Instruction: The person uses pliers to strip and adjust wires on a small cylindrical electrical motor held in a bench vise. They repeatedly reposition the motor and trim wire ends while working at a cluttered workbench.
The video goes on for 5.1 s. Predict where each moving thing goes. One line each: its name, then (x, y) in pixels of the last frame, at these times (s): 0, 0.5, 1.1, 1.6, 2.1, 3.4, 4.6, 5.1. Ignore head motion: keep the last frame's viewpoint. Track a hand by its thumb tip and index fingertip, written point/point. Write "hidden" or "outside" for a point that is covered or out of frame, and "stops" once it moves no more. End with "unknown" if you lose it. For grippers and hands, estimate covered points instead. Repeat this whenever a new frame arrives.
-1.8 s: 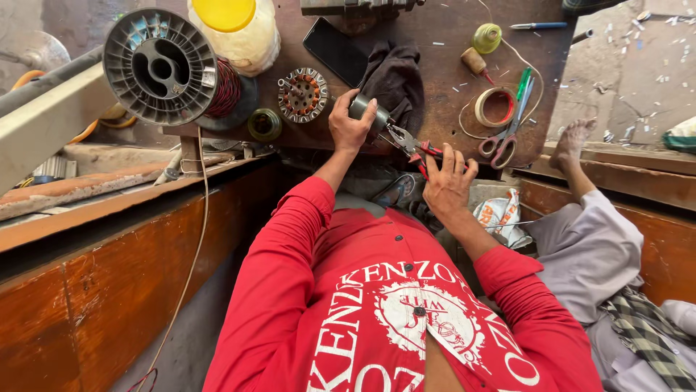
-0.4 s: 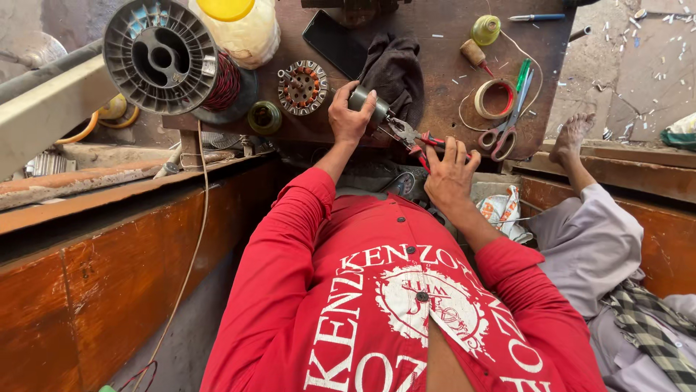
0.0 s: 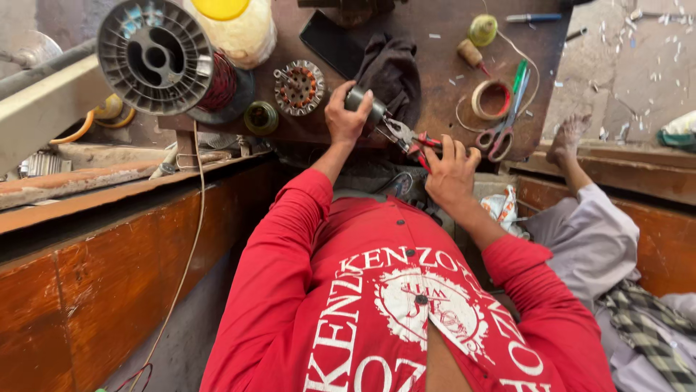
red-handled pliers: (412, 142) (411, 145) (412, 144) (414, 148) (407, 145) (442, 109) (434, 110) (408, 146)
right hand: (435, 169)/(428, 148) (431, 175)/(425, 155) (433, 169)/(427, 147) (432, 178)/(427, 152) (426, 182)/(408, 165) (384, 113)/(386, 110) (438, 148)/(453, 122) (433, 169)/(435, 151)

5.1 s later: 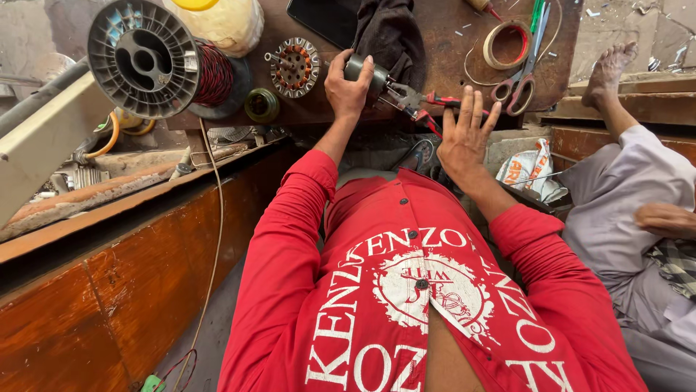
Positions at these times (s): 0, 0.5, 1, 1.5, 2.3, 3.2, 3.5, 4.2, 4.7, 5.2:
right hand: (452, 127)/(452, 107) (450, 137)/(447, 126) (452, 130)/(446, 110) (437, 150)/(426, 135) (454, 133)/(447, 115) (454, 144)/(441, 119) (455, 129)/(448, 108) (440, 158)/(423, 141) (453, 133)/(444, 111) (444, 149)/(436, 122)

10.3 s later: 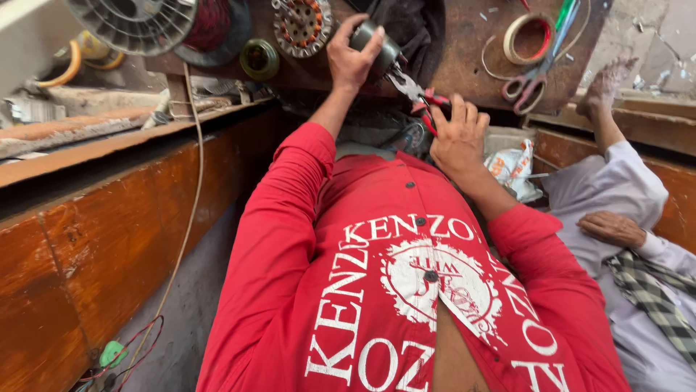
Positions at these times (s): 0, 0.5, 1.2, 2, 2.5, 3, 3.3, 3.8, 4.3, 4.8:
red-handled pliers: (422, 99) (427, 99) (423, 100) (422, 102) (464, 54) (475, 57) stops
left hand: (384, 23)/(368, 6) (385, 25)/(369, 8) (386, 24)/(371, 8) (383, 21)/(372, 10) (410, 76)/(347, 24) (406, 76)/(352, 14) (398, 73)/(355, 13) (403, 76)/(356, 17) (411, 84)/(359, 22) (395, 69)/(352, 21)
right hand: (442, 133)/(434, 106) (446, 138)/(441, 108) (438, 137)/(429, 116) (437, 143)/(427, 119) (459, 89)/(464, 66) (404, 79)/(410, 68) (391, 77)/(398, 72) (399, 78)/(401, 73) (404, 95)/(404, 90) (409, 88)/(409, 86)

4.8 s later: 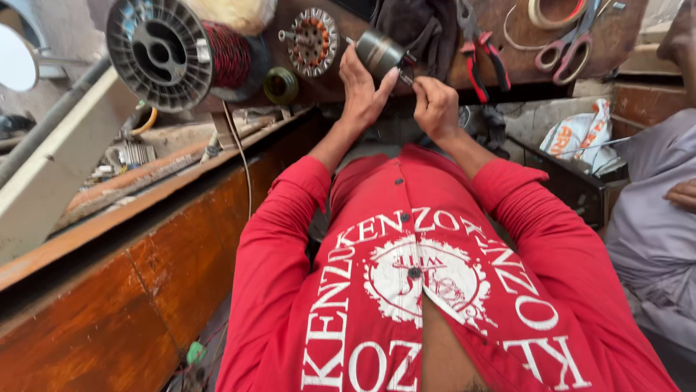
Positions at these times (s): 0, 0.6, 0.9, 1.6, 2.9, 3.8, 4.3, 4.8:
small cylindrical metal motor: (380, 56) (390, 45) (393, 41) (392, 31) (389, 39) (392, 37) stops
red-handled pliers: (475, 44) (475, 44) (475, 44) (475, 44) (448, 77) (453, 75) (445, 82) (446, 77)
left hand: (398, 69)/(349, 35) (408, 59)/(364, 23) (412, 53)/(363, 16) (415, 43)/(367, 0) (403, 62)/(368, 6) stops
right hand: (417, 83)/(416, 82) (415, 68)/(419, 59) (418, 60)/(422, 51) (422, 53)/(424, 44) (468, 105)/(464, 81) (472, 103)/(468, 77) (459, 115)/(447, 95) (464, 108)/(458, 91)

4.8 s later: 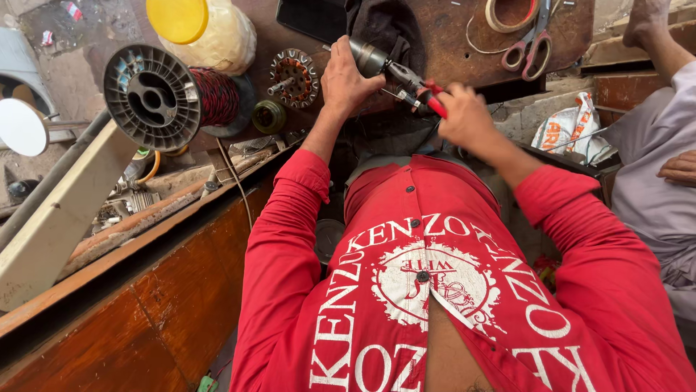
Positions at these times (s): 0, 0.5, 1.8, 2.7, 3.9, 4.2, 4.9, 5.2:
small cylindrical metal motor: (369, 59) (365, 54) (369, 48) (369, 47) stops
red-handled pliers: (422, 88) (420, 87) (424, 67) stops
left hand: (381, 78)/(345, 33) (380, 73)/(344, 34) (382, 65)/(348, 33) (386, 63)/(349, 31) (386, 59)/(350, 19) (387, 59)/(352, 22) (384, 58)/(349, 23) (385, 60)/(347, 18)
right hand: (446, 115)/(438, 101) (441, 112)/(435, 97) (452, 91)/(449, 75) (457, 88)/(457, 77) (457, 101)/(453, 93) (457, 97)/(451, 73) (456, 86)/(457, 74) (452, 96)/(450, 74)

